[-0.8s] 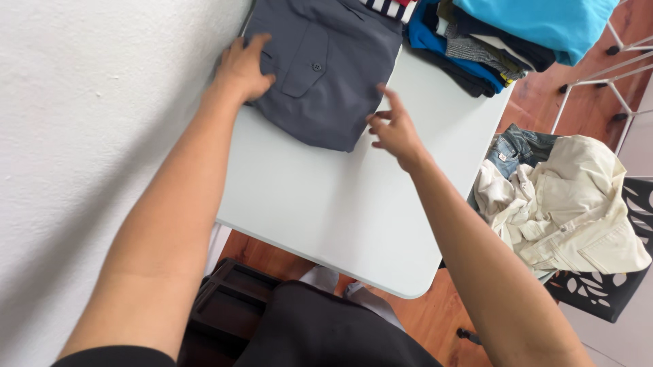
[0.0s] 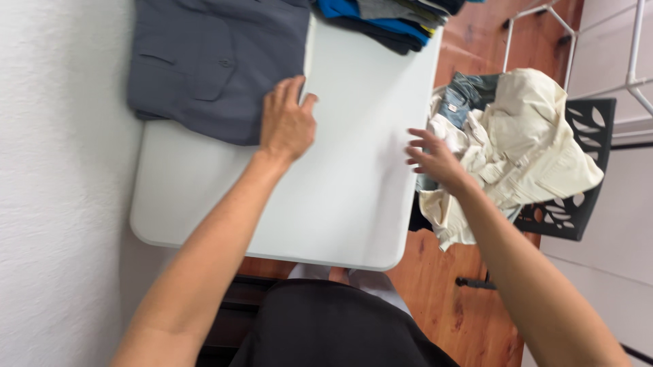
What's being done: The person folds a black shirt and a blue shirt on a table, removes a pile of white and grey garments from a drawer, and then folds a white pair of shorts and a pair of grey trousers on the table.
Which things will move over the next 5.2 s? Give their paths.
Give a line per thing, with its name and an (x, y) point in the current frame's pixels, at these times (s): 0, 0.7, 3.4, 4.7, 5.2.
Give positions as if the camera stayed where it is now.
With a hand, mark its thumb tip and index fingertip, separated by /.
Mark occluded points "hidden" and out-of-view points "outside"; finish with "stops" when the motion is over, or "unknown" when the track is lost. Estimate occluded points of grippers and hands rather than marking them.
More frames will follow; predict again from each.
cream white denim shorts: (531, 143) (531, 143) outside outside outside
left hand: (306, 115)/(312, 99) (485, 220)/(493, 201) unknown
right hand: (407, 150)/(407, 132) (533, 214)/(524, 182) unknown

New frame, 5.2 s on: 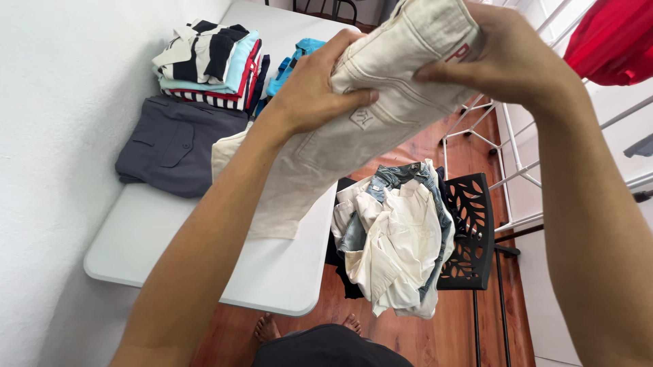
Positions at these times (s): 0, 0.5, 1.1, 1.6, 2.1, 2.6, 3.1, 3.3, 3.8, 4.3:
cream white denim shorts: (352, 117) (393, 119) (347, 110) (303, 244) (296, 247) (315, 247) (321, 242) (317, 243) (322, 237) (283, 240)
left hand: (380, 99)/(372, 41) (279, 167)/(277, 159) (198, 123)/(204, 117) (288, 297)/(285, 295) (288, 314)/(299, 296) (306, 286)/(310, 281) (308, 270)/(315, 260) (304, 265)/(310, 260) (322, 285)/(316, 260) (312, 290)/(308, 278)
right hand: (424, 80)/(427, 38) (510, 10)/(498, 4) (494, 62)/(486, 54) (410, 231)/(398, 220) (401, 250)/(402, 252) (422, 267)/(420, 247) (424, 265)/(422, 249) (422, 265)/(421, 250) (424, 253)/(424, 236) (245, 255)/(255, 237)

